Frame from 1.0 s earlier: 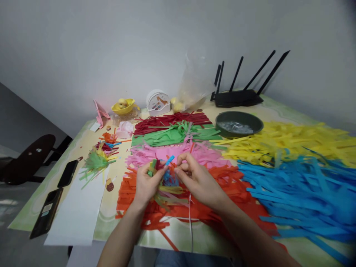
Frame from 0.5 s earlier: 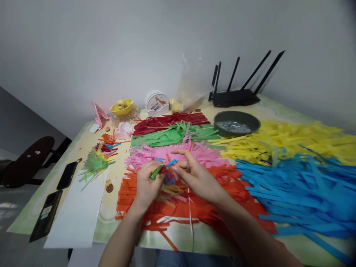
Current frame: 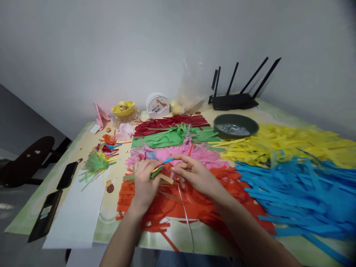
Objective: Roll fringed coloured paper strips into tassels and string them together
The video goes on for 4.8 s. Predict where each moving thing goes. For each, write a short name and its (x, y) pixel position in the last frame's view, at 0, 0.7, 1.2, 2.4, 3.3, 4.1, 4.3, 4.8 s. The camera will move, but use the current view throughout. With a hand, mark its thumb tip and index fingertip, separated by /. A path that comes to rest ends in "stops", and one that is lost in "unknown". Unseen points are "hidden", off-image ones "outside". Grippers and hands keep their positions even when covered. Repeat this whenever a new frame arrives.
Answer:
multicoloured paper tassel bunch: (159, 174) (171, 184) (167, 189) (170, 184) (173, 188) (173, 194) (171, 193) (169, 190)
thin white ribbon string: (185, 209) (199, 200) (199, 207) (199, 208) (200, 207) (203, 212) (203, 212) (209, 228)
left hand: (158, 171)/(165, 165) (172, 171)/(174, 167) (164, 167)/(164, 165) (159, 172)/(168, 166) (163, 174)/(173, 170) (172, 174)/(172, 171) (164, 166)/(162, 162) (165, 168)/(162, 162)
right hand: (171, 169)/(168, 162) (193, 155)/(192, 152) (177, 165)/(177, 158) (173, 166)/(171, 156) (175, 164)/(176, 163) (172, 166)/(173, 168) (181, 160)/(175, 155) (176, 168)/(172, 159)

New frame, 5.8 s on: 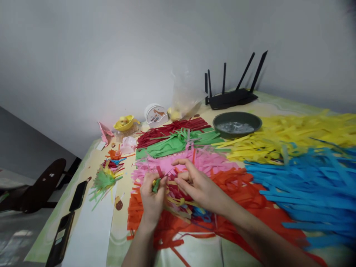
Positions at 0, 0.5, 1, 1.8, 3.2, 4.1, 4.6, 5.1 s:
multicoloured paper tassel bunch: (176, 200) (183, 199) (181, 204) (175, 208) (174, 197) (183, 203) (184, 204) (186, 199)
thin white ribbon string: (216, 226) (214, 223) (202, 229) (206, 233) (207, 229) (210, 222) (211, 225) (210, 219)
left hand: (165, 179)/(164, 179) (163, 184)/(170, 177) (174, 188)/(181, 182) (173, 189)/(176, 186) (163, 185)/(167, 181) (175, 193)/(179, 183) (173, 189)/(178, 182) (178, 188)/(182, 184)
right hand: (176, 178)/(171, 168) (175, 176)/(172, 171) (178, 171)/(183, 170) (172, 180)/(175, 180) (175, 181)/(174, 169) (175, 178)/(176, 177) (175, 181)/(175, 177) (193, 157)/(197, 157)

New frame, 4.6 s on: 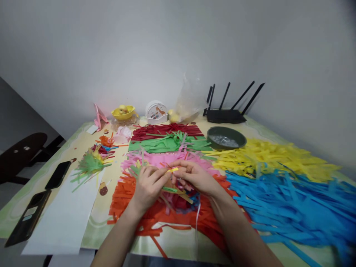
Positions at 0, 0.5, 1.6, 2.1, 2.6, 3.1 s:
multicoloured paper tassel bunch: (175, 194) (175, 191) (165, 188) stops
thin white ribbon string: (198, 214) (198, 209) (188, 213) stops
left hand: (167, 180)/(172, 175) (169, 181)/(174, 178) (158, 169)/(159, 168) (160, 169)/(160, 169) (161, 170)/(161, 172) (164, 173)/(166, 175)
right hand: (172, 172)/(170, 170) (194, 154)/(196, 155) (172, 174)/(175, 174) (172, 173)/(175, 173) (171, 172)/(170, 168) (169, 170)/(166, 162)

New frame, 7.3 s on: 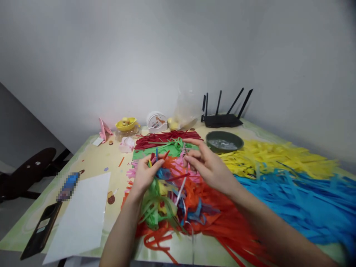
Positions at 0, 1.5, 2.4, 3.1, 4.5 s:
multicoloured paper tassel bunch: (159, 185) (156, 165) (165, 191) (170, 190) (166, 189)
thin white ribbon string: (181, 191) (175, 199) (195, 238) (197, 237) (205, 246)
left hand: (165, 160)/(164, 158) (165, 173)/(175, 168) (165, 169)/(165, 161) (165, 173)/(170, 167) (159, 164)/(161, 160)
right hand: (186, 157)/(180, 148) (175, 163)/(176, 166) (167, 168)/(166, 157) (169, 166)/(170, 166) (174, 164)/(170, 156)

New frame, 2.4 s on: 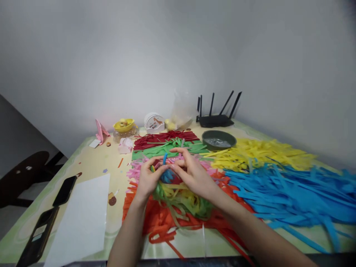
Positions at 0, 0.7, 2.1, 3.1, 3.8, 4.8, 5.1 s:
multicoloured paper tassel bunch: (199, 208) (199, 208) (199, 208) (199, 208) (203, 203) (207, 202) (207, 202)
thin white ribbon string: (203, 228) (205, 228) (213, 235) (215, 234) (214, 206) (214, 218) (218, 221)
left hand: (169, 166)/(168, 158) (168, 170)/(173, 165) (163, 161)/(164, 157) (164, 169)/(172, 164) (159, 157)/(162, 149) (162, 160)/(161, 159) (165, 161)/(164, 159)
right hand: (171, 164)/(169, 154) (173, 162)/(173, 163) (178, 160)/(173, 153) (173, 163)/(171, 158) (195, 145)/(195, 144) (173, 160)/(170, 156) (173, 163)/(171, 158)

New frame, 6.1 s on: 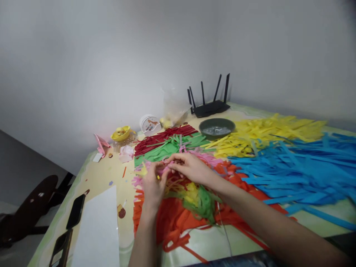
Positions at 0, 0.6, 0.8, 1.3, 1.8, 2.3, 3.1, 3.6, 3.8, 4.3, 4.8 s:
multicoloured paper tassel bunch: (170, 184) (167, 193) (166, 194) (169, 193) (170, 189) (170, 188) (167, 192) (165, 182) (164, 181) (165, 181) (167, 182)
left hand: (167, 170)/(165, 165) (141, 165)/(153, 153) (139, 167)/(153, 152) (157, 164)/(166, 167) (159, 165)/(161, 165) (163, 167)/(166, 166) (146, 162)/(148, 152) (158, 165)/(157, 163) (157, 165)/(156, 162) (161, 166)/(159, 163) (160, 166)/(159, 163)
right hand: (168, 166)/(166, 166) (168, 158)/(169, 159) (154, 177)/(153, 179) (161, 162)/(163, 164) (170, 165)/(168, 159) (171, 163)/(169, 157) (156, 174)/(153, 176) (157, 161)/(159, 161) (164, 160)/(160, 155) (168, 161)/(164, 156) (169, 161)/(166, 156)

